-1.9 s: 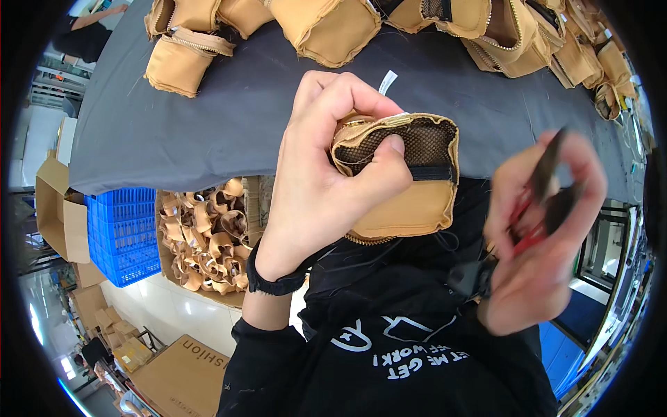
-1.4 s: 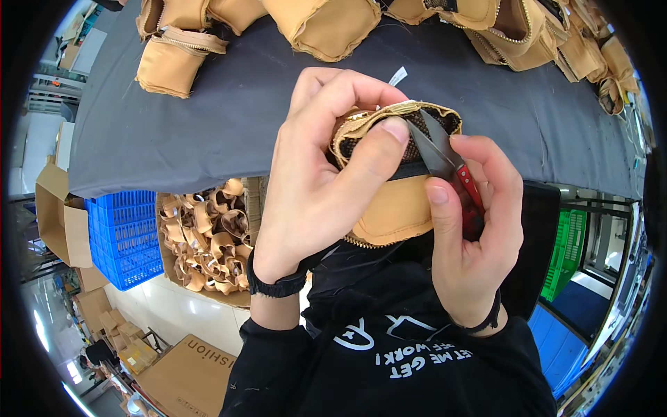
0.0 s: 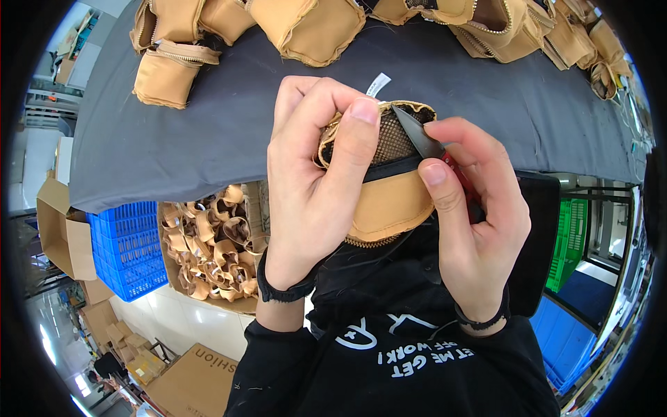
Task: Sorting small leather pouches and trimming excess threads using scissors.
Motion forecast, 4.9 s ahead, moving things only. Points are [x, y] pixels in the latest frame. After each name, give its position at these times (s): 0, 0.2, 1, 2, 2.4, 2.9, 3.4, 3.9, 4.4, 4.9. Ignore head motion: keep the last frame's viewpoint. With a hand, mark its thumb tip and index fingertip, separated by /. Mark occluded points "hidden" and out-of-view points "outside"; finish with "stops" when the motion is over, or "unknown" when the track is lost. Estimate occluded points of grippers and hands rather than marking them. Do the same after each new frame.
red-handled thread snips: [438, 154] [454, 145] [467, 267] [557, 258] [556, 197] [533, 150] [508, 134] [518, 144] [523, 141] [534, 162]
tan zippered pouch: [384, 175] [388, 175] [394, 215] hidden hidden hidden hidden hidden hidden hidden
tan zippered pouch: [313, 26] [313, 26] [313, 26] [313, 26] [296, 15] [445, 161] [445, 147] [449, 153] [445, 157] [393, 156]
left hand: [374, 110]/[370, 119] [374, 110]/[370, 119] [282, 218]/[276, 196] [315, 75]/[274, 33] [277, 42]/[257, 52] [368, 168]/[334, 176] [423, 185]/[410, 186] [418, 165]/[420, 121] [374, 162]/[364, 117] [360, 204]/[341, 138]
right hand: [429, 166]/[437, 127] [449, 172]/[459, 115] [424, 257]/[436, 249] [550, 253]/[549, 253] [548, 178]/[542, 178] [502, 148]/[505, 97] [477, 122]/[464, 109] [490, 134]/[471, 127] [488, 149]/[478, 118] [521, 160]/[509, 122]

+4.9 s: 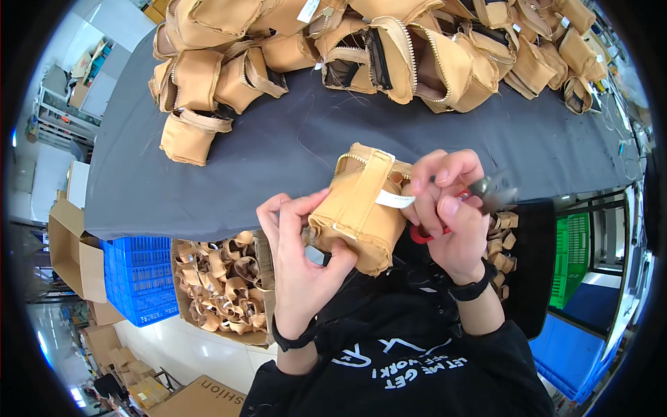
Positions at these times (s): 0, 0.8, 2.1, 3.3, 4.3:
red-handled thread snips: [464, 203] [442, 225] [479, 217] [442, 257] [423, 214]
tan zippered pouch: [362, 208] [363, 241] [366, 189] [373, 198] [342, 189]
left hand: [343, 245]/[325, 196] [339, 232]/[322, 228] [361, 226]/[375, 214] [378, 244]/[399, 239] [337, 234]/[342, 216]
right hand: [450, 204]/[442, 175] [418, 240]/[397, 199] [441, 233]/[472, 160] [412, 270]/[434, 241] [394, 227]/[418, 189]

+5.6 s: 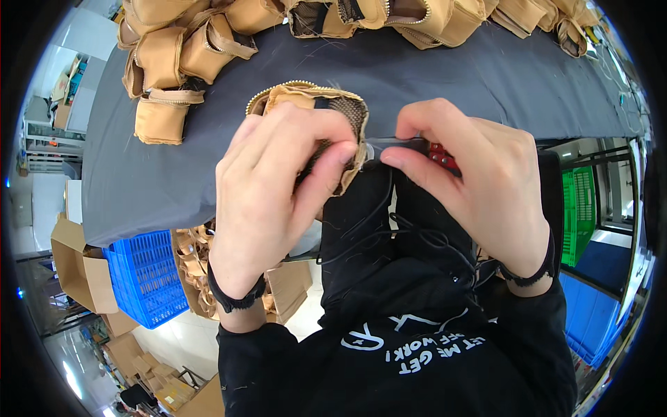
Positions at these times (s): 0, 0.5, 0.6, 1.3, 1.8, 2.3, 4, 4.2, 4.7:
red-handled thread snips: [422, 150] [441, 114] [455, 127] [438, 159] [426, 166] [428, 163] [433, 186] [513, 138] [579, 242]
tan zippered pouch: [318, 125] [292, 169] [318, 212] [353, 212] [355, 214] [361, 209] [340, 144] [417, 222] [534, 224]
left hand: [341, 154]/[335, 136] [283, 170]/[260, 148] [296, 181]/[282, 156] [342, 165]/[345, 161] [349, 162]/[355, 163] [351, 149]/[358, 155] [318, 195]/[254, 149] [287, 220]/[254, 178] [365, 136]/[343, 110]
right hand: [400, 161]/[420, 131] [424, 142]/[432, 90] [431, 160]/[440, 96] [436, 177]/[431, 130] [428, 177]/[422, 139] [424, 180]/[426, 146] [388, 182]/[390, 176] [447, 168]/[443, 142] [557, 232]/[562, 230]

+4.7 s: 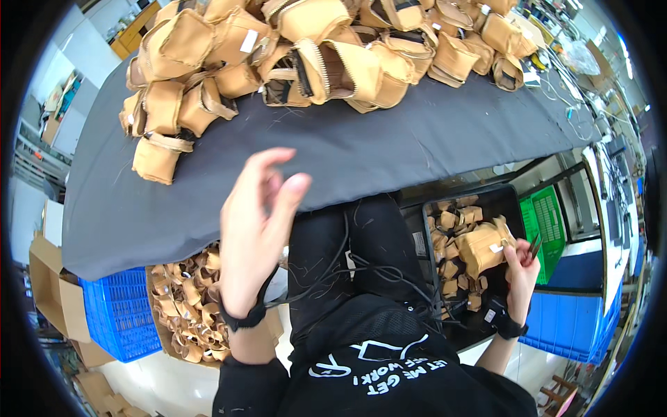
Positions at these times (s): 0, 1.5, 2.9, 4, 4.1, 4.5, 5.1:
red-handled thread snips: [533, 250] [394, 150] [348, 206] [336, 209] [333, 209] [343, 181] [335, 158]
tan zippered pouch: [338, 71] [338, 71] [287, 224] [268, 213] [270, 214] [283, 223] [293, 218]
left hand: [305, 180]/[292, 163] [292, 258]/[231, 228] [291, 185]/[284, 176] [293, 222]/[275, 219] [287, 216]/[272, 212] [281, 182]/[274, 186] [272, 164]/[263, 166]
right hand: [508, 248]/[513, 245] [357, 152]/[354, 129] [307, 231]/[310, 183] [322, 226]/[331, 206] [326, 221]/[335, 203] [334, 208]/[338, 167] [341, 181]/[326, 146]

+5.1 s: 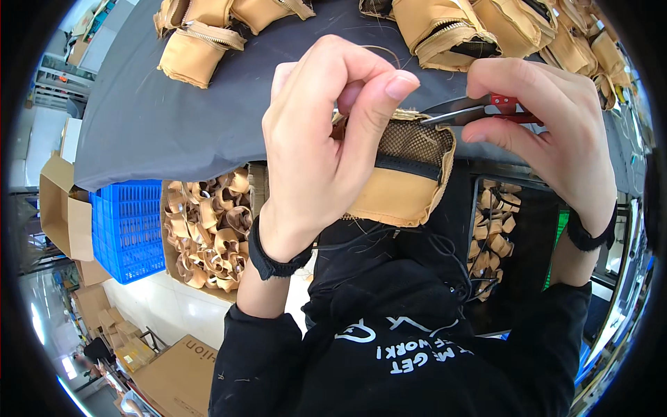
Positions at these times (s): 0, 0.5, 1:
red-handled thread snips: [482, 109] [470, 107] [459, 108]
left hand: [403, 83]/[378, 81] [386, 90]/[367, 71] [379, 131]/[389, 118]

